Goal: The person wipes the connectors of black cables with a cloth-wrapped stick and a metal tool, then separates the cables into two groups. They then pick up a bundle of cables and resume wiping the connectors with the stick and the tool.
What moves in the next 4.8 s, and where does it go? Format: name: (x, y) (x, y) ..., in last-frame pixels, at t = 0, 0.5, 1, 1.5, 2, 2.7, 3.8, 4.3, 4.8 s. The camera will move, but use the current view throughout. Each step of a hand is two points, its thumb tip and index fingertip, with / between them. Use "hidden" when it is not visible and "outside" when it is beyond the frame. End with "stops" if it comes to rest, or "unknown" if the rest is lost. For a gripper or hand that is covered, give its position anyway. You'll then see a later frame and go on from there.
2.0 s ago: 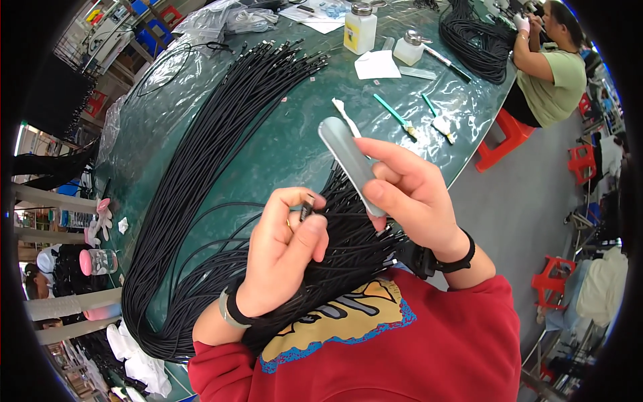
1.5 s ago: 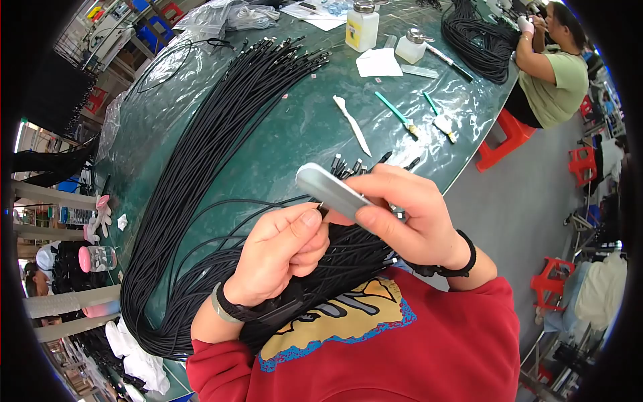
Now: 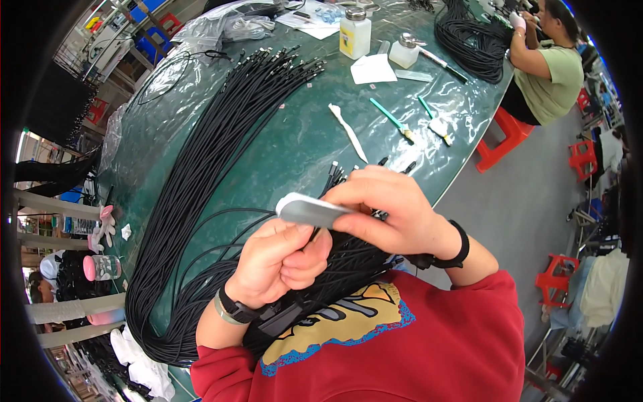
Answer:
flat grey metal tool: (315, 212) (357, 141) (398, 134) stops
large U-shaped bundle of black cables: (183, 196) (183, 196) (278, 277) (256, 323) (248, 311) (256, 295) hidden (263, 296) (258, 293)
single black cable: (314, 232) (337, 211) hidden hidden hidden hidden hidden hidden hidden
left hand: (304, 217)/(318, 256) (342, 222)/(348, 209) (238, 237)/(229, 207) (220, 261)/(212, 253) (163, 312)/(166, 314) (185, 297)/(183, 283) unknown
right hand: (346, 210)/(334, 192) (375, 155)/(374, 145) (361, 234)/(334, 180) (362, 274)/(311, 238) (367, 259)/(318, 216) (396, 309)/(372, 293) (438, 295)/(431, 305) (459, 262)/(444, 270) unknown

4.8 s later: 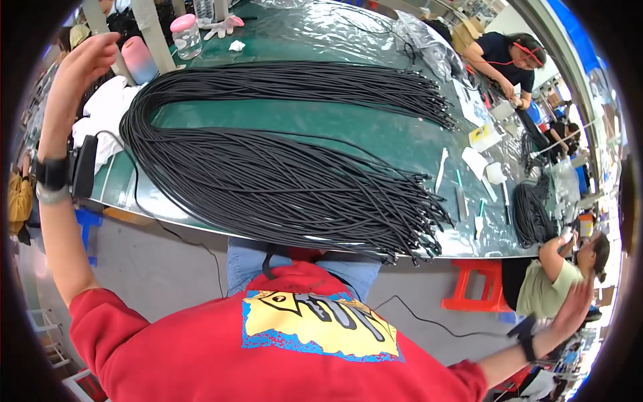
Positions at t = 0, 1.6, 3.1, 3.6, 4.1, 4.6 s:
small bunch of black cables: hidden (287, 103) (361, 40) (420, 80) (391, 6) (396, 16)
left hand: (102, 42)/(119, 35) (214, 107)/(214, 106) (319, 23)/(310, 44) (409, 114)/(399, 125) outside/(405, 13) (400, 20)/(427, 53)
right hand: (590, 297)/(591, 280) (355, 102)/(356, 102) (401, 58)/(404, 56) (452, 53)/(447, 43) (400, 139)/(397, 136) (343, 98)/(338, 88)

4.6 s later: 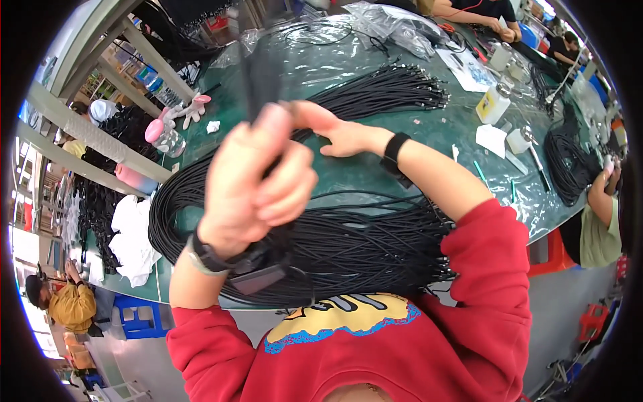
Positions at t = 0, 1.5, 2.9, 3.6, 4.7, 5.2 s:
small bunch of black cables: (266, 111) (441, 166) (410, 176) (419, 198) (407, 200) (403, 183)
left hand: (274, 111)/(331, 127) (445, 186)/(443, 206) (438, 181)/(448, 199) (435, 219)/(439, 239) (423, 229)/(427, 240) (423, 192)/(439, 214)
right hand: (322, 142)/(315, 131) (464, 111)/(441, 110) (427, 149)/(407, 148) (396, 151)/(409, 165) (377, 159)/(396, 186) (393, 124)/(408, 140)

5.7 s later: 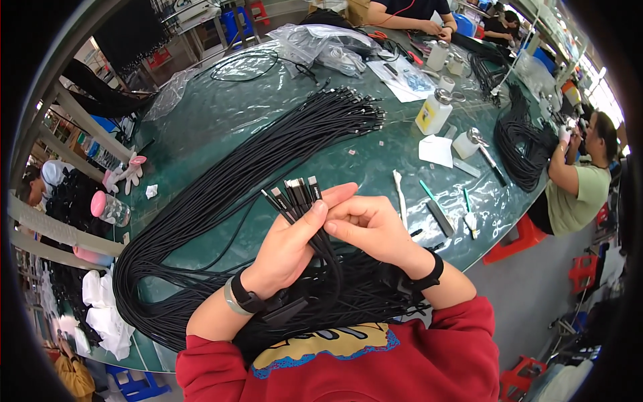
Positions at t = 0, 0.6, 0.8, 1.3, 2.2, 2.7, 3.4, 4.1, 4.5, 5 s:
green stick with cloth-wrapped tip: (434, 201) (434, 201) (434, 201) (434, 201) (434, 201) (434, 201) (434, 200) (438, 204) (383, 197) (394, 166)
small bunch of black cables: (303, 209) (285, 209) (284, 207) (285, 211) (277, 204) (285, 206) (283, 210) (291, 228) stops
left hand: (322, 200)/(348, 189) (324, 215)/(324, 198) (327, 218)/(325, 199) (325, 219)/(326, 199) (307, 197)/(314, 204) (323, 218)/(324, 207) (312, 220)/(322, 207) (337, 244)/(344, 222) (337, 248)/(343, 226) (336, 247)/(343, 227)
right hand: (330, 229)/(326, 229) (331, 232)/(329, 237) (330, 240)/(332, 242) (327, 242)/(339, 244) (328, 248)/(338, 252) (325, 237)/(333, 243) (452, 218)/(451, 212) (402, 220)/(409, 207) (363, 235)/(361, 222) (368, 214)/(366, 207)

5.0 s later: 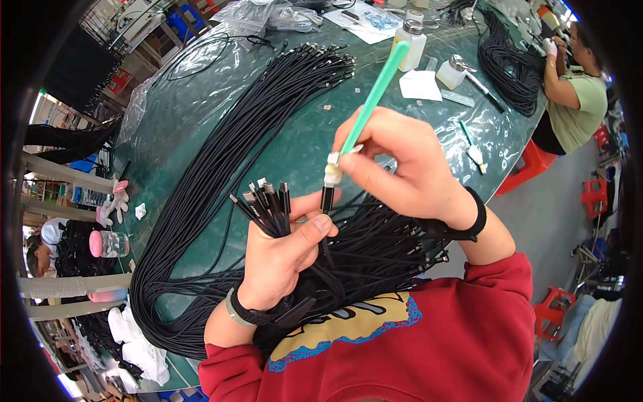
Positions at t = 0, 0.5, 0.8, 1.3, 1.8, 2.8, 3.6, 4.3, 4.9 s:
green stick with cloth-wrapped tip: (368, 109) (375, 110) (380, 120) (378, 111) (407, 115) (403, 124) (410, 122) (395, 134) (363, 160)
small bunch of black cables: (270, 213) (270, 214) (272, 209) (280, 199) (271, 204) (268, 202) (263, 206) (268, 209) (272, 207)
left hand: (322, 221)/(327, 195) (326, 222)/(329, 197) (323, 219)/(333, 202) (314, 212)/(336, 216) (319, 214)/(329, 212) (315, 201)/(323, 200) (318, 207)/(331, 205) (325, 217)/(331, 217) (334, 216)/(324, 224)
right hand: (347, 174)/(341, 166) (347, 179)/(340, 175) (352, 167)/(346, 163) (350, 178)/(344, 175) (380, 155)/(371, 143) (367, 164)/(363, 149) (386, 150)/(378, 141) (357, 179)/(351, 171) (355, 190)/(346, 182)

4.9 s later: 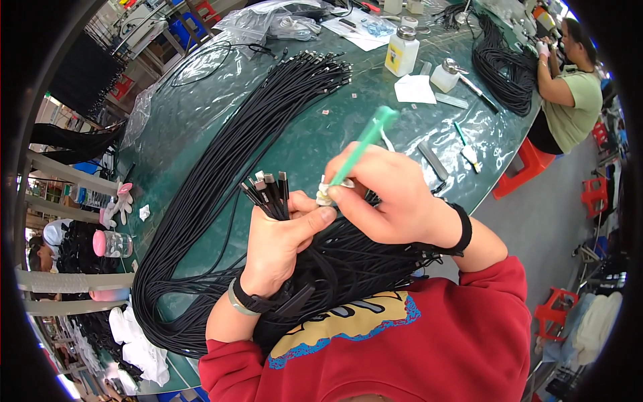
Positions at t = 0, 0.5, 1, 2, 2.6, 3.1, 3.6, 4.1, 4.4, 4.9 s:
green stick with cloth-wrapped tip: (356, 156) (416, 131) stops
small bunch of black cables: (271, 201) (273, 194) (252, 194) (276, 187) (245, 186) (254, 190) (256, 192) (280, 187) (253, 188) (253, 189)
left hand: (330, 209)/(320, 217) (319, 194)/(331, 193) (294, 188)/(306, 179) (290, 174)/(314, 159) (254, 169)/(273, 155) (302, 188)/(297, 168) (298, 186)/(303, 171) (297, 172)/(317, 161) (273, 169)/(294, 157) (299, 181)/(298, 175)
right hand: (347, 181)/(339, 174) (424, 137)/(427, 129) (307, 214)/(306, 211) (303, 199)/(300, 196) (312, 183)/(314, 189) (312, 212)/(310, 215) (313, 219)/(329, 202) (310, 200)/(308, 199) (313, 180)/(311, 187) (312, 207)/(305, 213)

